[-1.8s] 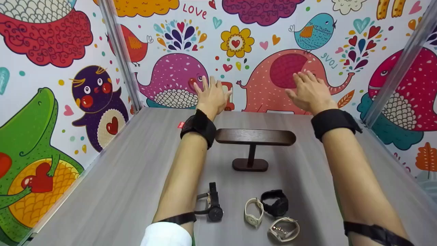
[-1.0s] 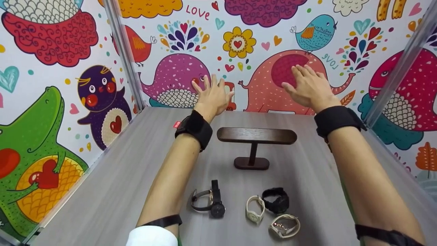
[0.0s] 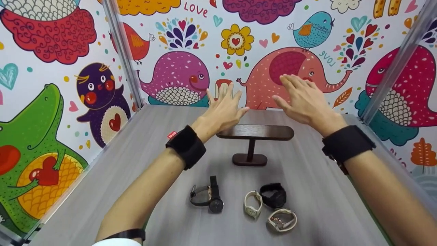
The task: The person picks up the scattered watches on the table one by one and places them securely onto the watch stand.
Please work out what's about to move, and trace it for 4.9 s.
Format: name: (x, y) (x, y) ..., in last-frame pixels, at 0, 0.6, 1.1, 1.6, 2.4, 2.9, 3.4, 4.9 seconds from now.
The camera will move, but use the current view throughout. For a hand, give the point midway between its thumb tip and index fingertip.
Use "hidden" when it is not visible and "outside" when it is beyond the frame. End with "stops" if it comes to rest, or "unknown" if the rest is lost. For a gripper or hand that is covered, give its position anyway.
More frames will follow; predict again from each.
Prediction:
small cream watch with round face: (253, 204) (253, 204) (253, 204) (253, 204) (253, 204) (252, 205) (252, 205) (263, 167)
left hand: (245, 103) (252, 127) (251, 151) (249, 174) (246, 208) (248, 213) (248, 212) (263, 175)
right hand: (277, 91) (266, 117) (258, 143) (254, 167) (257, 210) (256, 215) (258, 211) (261, 170)

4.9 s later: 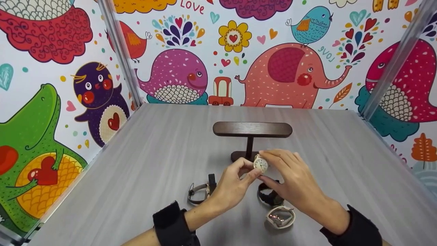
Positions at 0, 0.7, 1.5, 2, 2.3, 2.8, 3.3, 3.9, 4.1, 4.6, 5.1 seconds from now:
small cream watch with round face: (260, 165) (260, 163) (281, 149) (301, 135) (298, 127) (290, 129) (283, 129) (270, 130) (266, 129) (259, 129) (259, 130)
left hand: (260, 172) (259, 171) (225, 132) stops
right hand: (258, 168) (259, 168) (280, 153) (300, 138) (299, 130) (289, 132) (281, 133) (267, 133) (263, 133) (257, 132) (256, 132)

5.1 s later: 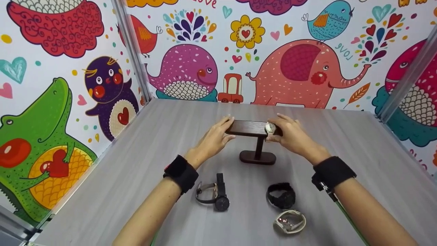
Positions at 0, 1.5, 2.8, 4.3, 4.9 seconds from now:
black watch with dark blue dial: (221, 197) (221, 197) (220, 195) (231, 190) (243, 178)
left hand: (234, 129) (224, 184) (217, 202) (227, 193) (238, 181)
right hand: (266, 132) (225, 192) (221, 202) (230, 194) (242, 180)

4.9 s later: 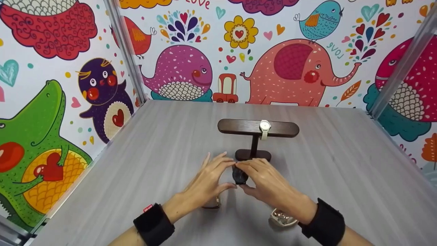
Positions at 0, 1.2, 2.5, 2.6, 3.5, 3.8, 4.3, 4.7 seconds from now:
black watch with dark blue dial: (240, 176) (300, 146) (295, 129) (294, 128) (291, 128) (283, 128) (277, 127) (277, 127)
left hand: (234, 179) (231, 132) (232, 129) stops
right hand: (239, 178) (299, 150) (294, 132) (293, 132) (289, 132) (281, 132) (275, 131) (275, 132)

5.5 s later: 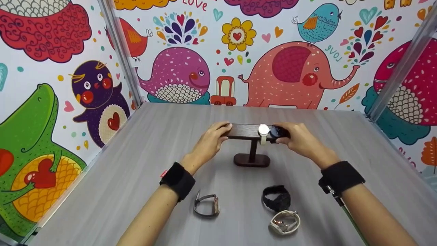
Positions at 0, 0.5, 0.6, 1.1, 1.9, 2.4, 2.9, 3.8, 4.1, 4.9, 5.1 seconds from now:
rose-gold watch with white dial and dark strap: (208, 205) (208, 205) (208, 205) (208, 205) (208, 205) (208, 205) (211, 207) (217, 206) (228, 193) (247, 180) (253, 179)
left hand: (230, 133) (231, 136) (232, 138) (229, 148) (221, 177) (216, 198) (213, 211) (218, 210) (227, 198) (248, 180) (254, 178)
right hand: (274, 136) (275, 135) (276, 134) (268, 141) (255, 164) (241, 180) (224, 199) (223, 208) (231, 197) (248, 184) (254, 183)

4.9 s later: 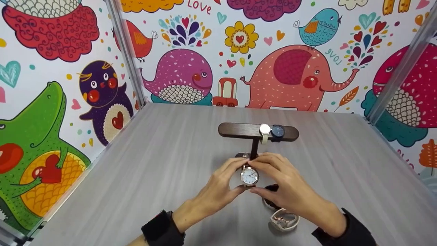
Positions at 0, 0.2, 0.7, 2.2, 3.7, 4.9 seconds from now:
rose-gold watch with white dial and dark strap: (249, 176) (255, 175) (264, 172) (309, 149) (297, 133) (292, 132)
left hand: (250, 176) (255, 174) (264, 172) (231, 132) unknown
right hand: (250, 180) (255, 179) (265, 176) (309, 152) (297, 136) (292, 136)

